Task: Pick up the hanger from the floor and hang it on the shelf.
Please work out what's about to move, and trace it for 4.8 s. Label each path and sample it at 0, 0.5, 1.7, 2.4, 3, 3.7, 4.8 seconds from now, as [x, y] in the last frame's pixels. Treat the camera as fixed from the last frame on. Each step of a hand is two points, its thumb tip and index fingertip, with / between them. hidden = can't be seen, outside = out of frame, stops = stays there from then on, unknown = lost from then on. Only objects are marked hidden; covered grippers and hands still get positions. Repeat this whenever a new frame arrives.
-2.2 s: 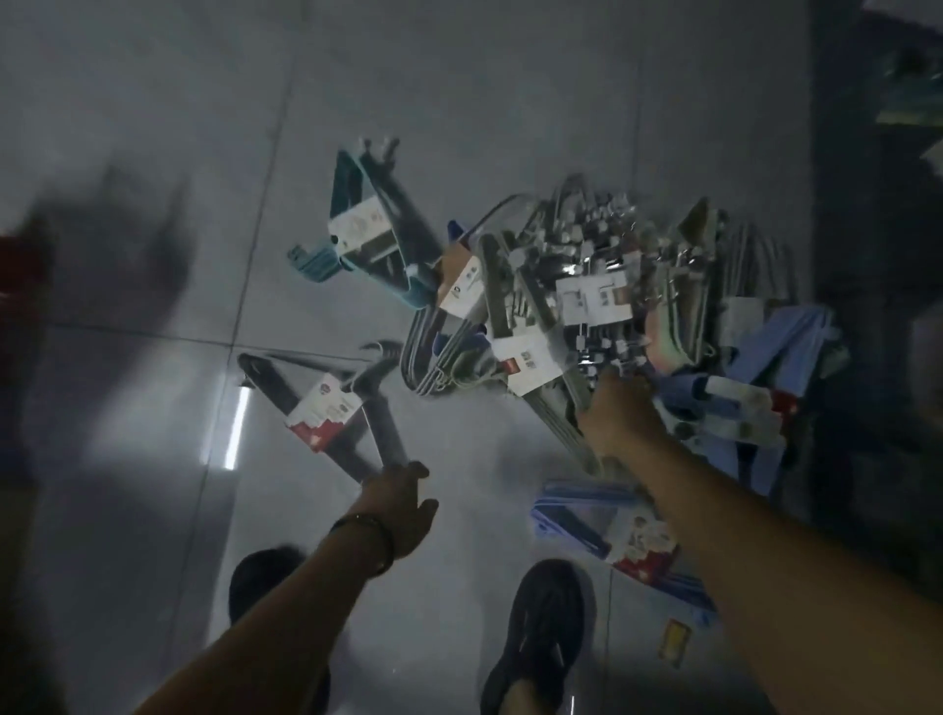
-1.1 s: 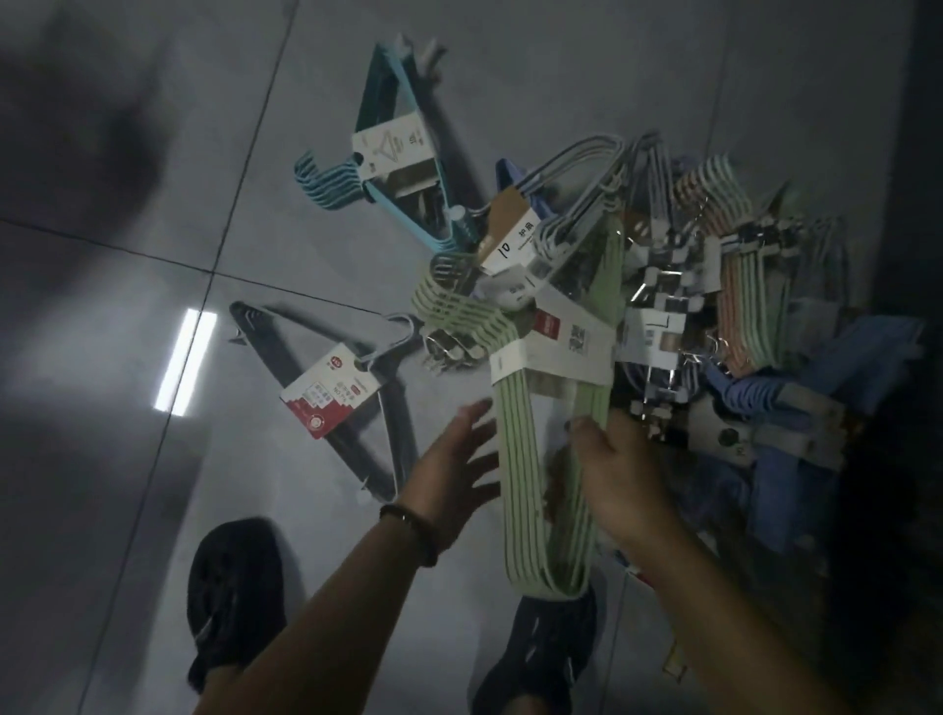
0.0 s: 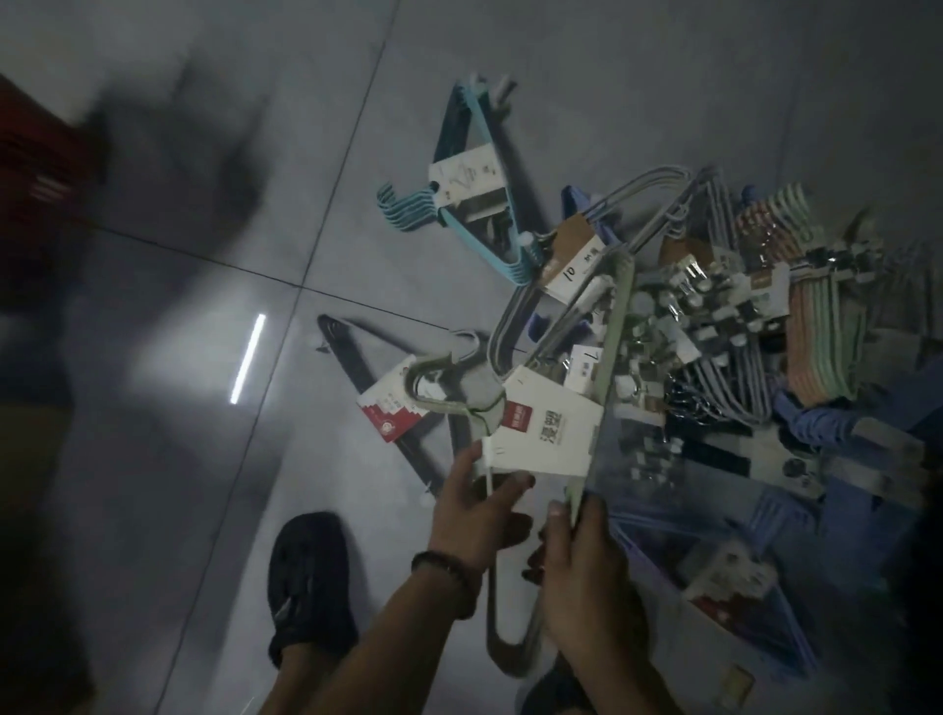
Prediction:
light green hanger bundle: [542, 431] [406, 359] [415, 372] [559, 323] hidden hidden hidden
pale gray hanger bundle with red and white label: [395, 401] [395, 401] [399, 419] [437, 336] hidden hidden hidden
left hand: [524, 476]/[508, 441] [416, 422]/[364, 380] [386, 373]/[370, 398] [590, 324]/[449, 258] unknown
right hand: [555, 498]/[554, 488] [378, 370]/[404, 343] [447, 411]/[439, 392] outside unknown

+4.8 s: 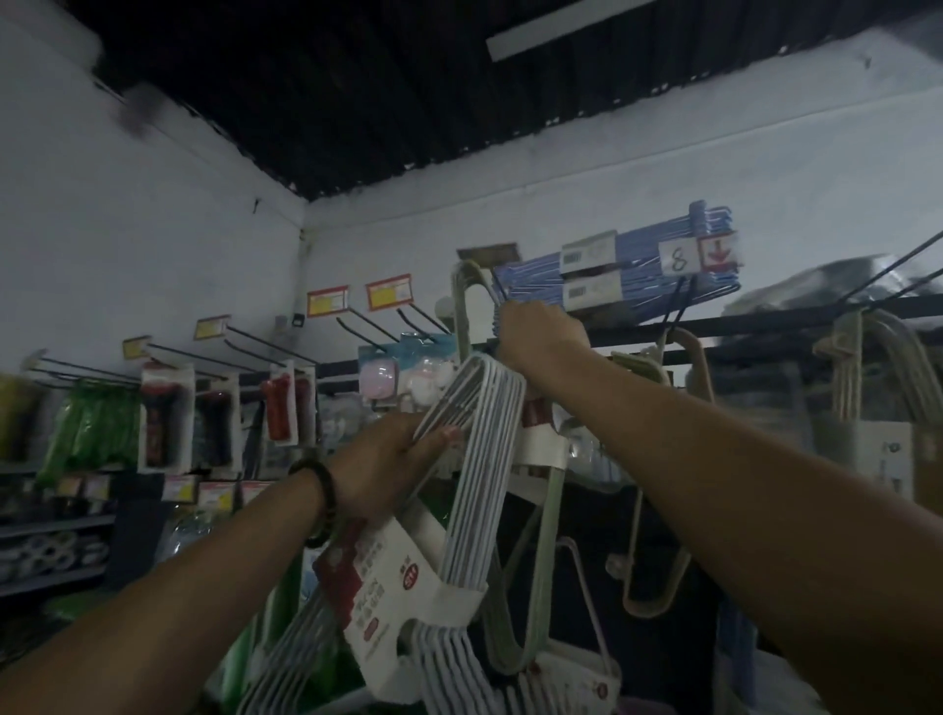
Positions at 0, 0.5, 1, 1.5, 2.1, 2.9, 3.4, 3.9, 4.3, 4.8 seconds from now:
light green hanger bundle: [533, 454] [508, 440] [513, 465] stops
pale gray hanger bundle with red and white label: [405, 582] [404, 582] [403, 668] outside outside [552, 705] hidden hidden hidden hidden
left hand: [456, 424]/[468, 452] [440, 432]/[440, 465] [418, 507]/[424, 542] [440, 616]/[449, 646] outside/[504, 647] outside unknown
right hand: [515, 337]/[519, 315] [509, 376]/[521, 371] [523, 392]/[544, 406] [503, 685]/[537, 693] [593, 687]/[595, 668] [576, 678]/[602, 638] unknown

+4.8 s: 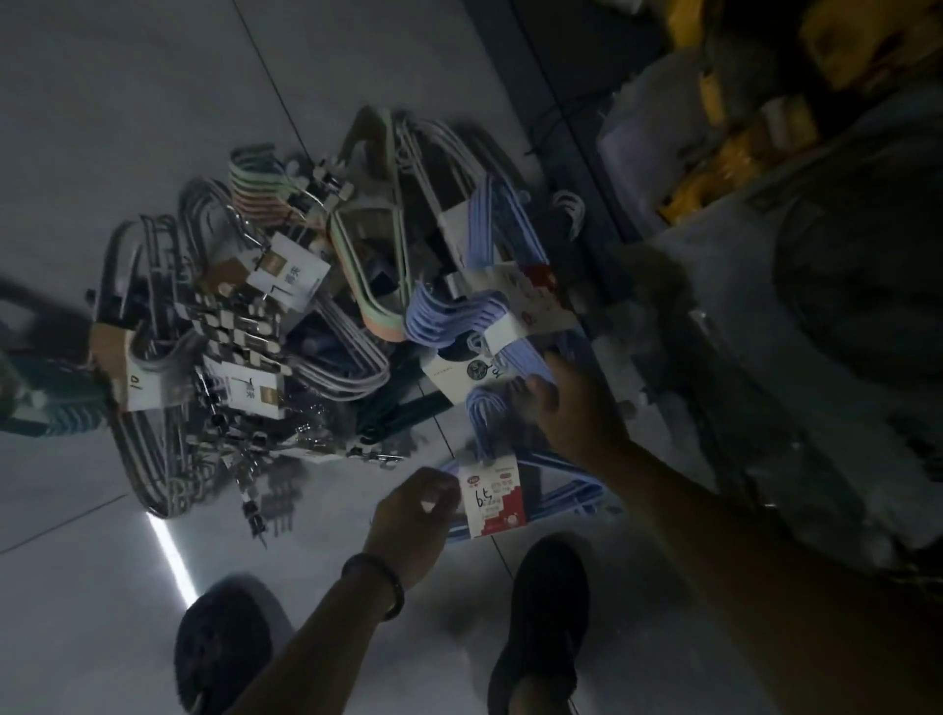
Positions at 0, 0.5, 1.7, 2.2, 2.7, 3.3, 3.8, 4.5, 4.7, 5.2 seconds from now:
blue hanger bundle with red and white label: [523, 310] [481, 497] [497, 504] [513, 593] hidden hidden hidden hidden hidden hidden
blue hanger bundle marked 6.5: [491, 495] [491, 495] [478, 531] [484, 598] hidden hidden hidden hidden hidden hidden
left hand: [457, 485]/[460, 487] [467, 504]/[455, 485] [471, 507]/[475, 511] [463, 584]/[438, 567] unknown
right hand: [533, 376]/[536, 364] [427, 606]/[442, 555] [486, 501]/[493, 464] [522, 582]/[528, 555] unknown

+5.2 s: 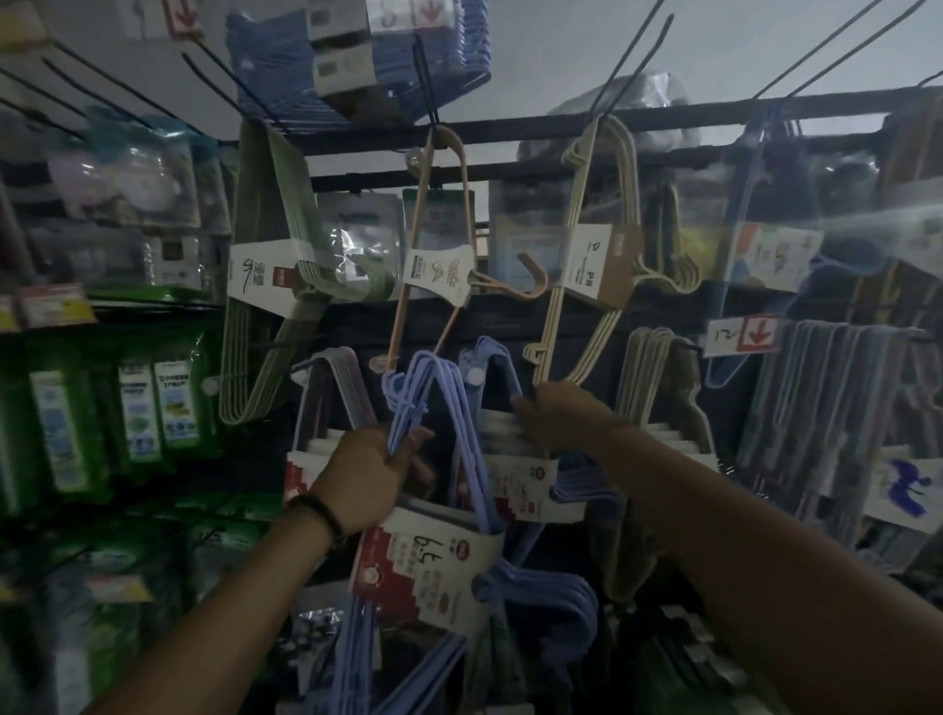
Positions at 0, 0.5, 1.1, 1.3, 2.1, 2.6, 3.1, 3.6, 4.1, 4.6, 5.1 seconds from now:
blue hanger bundle with red and white label: [523, 484] [504, 456] [504, 456] [504, 456] hidden hidden hidden hidden hidden hidden hidden
blue hanger bundle marked 6.5: [427, 568] [498, 539] [511, 517] [508, 510] [558, 466] stops
left hand: [418, 432]/[432, 458] [468, 410]/[475, 404] [479, 429]/[470, 405] [461, 429]/[460, 399] outside unknown
right hand: [523, 395]/[537, 416] [509, 444]/[519, 398] [530, 418]/[533, 418] [517, 404]/[527, 412] outside unknown

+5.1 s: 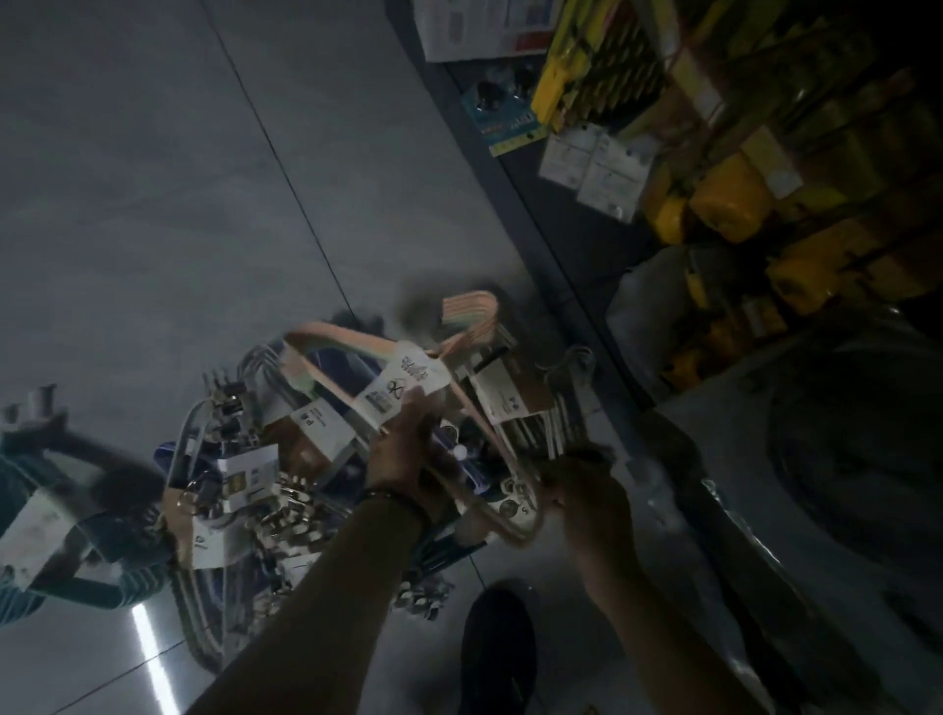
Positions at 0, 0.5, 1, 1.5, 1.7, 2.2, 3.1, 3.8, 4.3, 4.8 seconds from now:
peach and mint hanger bundle: [405, 391] [386, 459] [364, 481] [326, 474] [322, 461] hidden hidden hidden hidden hidden
gray wire hanger bundle with brown and white label: [511, 388] [511, 387] [469, 356] [367, 469] [376, 472] hidden hidden hidden hidden hidden
left hand: [423, 391]/[440, 403] [387, 464]/[398, 473] [345, 485]/[375, 501] [368, 478]/[377, 481] [372, 486]/[372, 477] unknown
right hand: [555, 475]/[547, 481] [538, 444]/[557, 436] [526, 413]/[516, 442] [423, 523]/[424, 532] [433, 527]/[444, 544] unknown

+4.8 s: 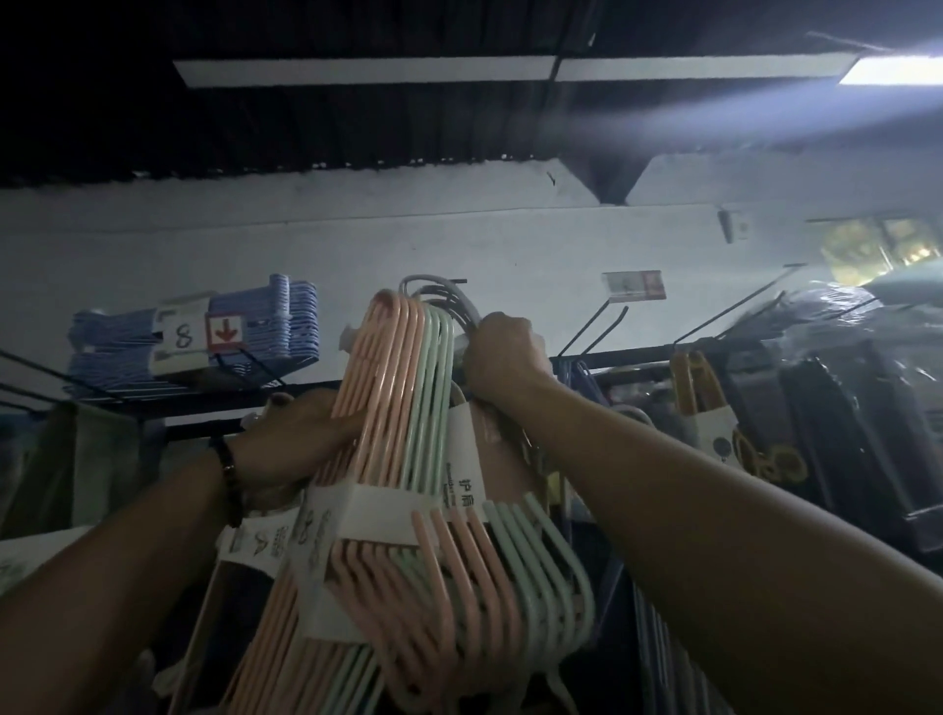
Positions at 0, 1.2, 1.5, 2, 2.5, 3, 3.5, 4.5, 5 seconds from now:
peach and mint hanger bundle: [361, 531] [272, 576] [207, 616] [82, 634] [108, 555] [156, 550] [242, 549] outside hidden
gray wire hanger bundle with brown and white label: [489, 460] [447, 497] [432, 509] [243, 535] [243, 535] [243, 535] [243, 535] hidden hidden
left hand: [400, 418]/[398, 437] [302, 452]/[306, 466] [241, 470]/[247, 498] [139, 471]/[154, 489] [120, 570]/[93, 428] [189, 616]/[167, 444] [277, 592]/[238, 489] unknown
right hand: [484, 354]/[488, 347] [469, 431]/[475, 438] [396, 394]/[426, 400] [164, 460]/[190, 479] [194, 410]/[207, 430] [239, 403]/[254, 397] [272, 448]/[282, 457] unknown

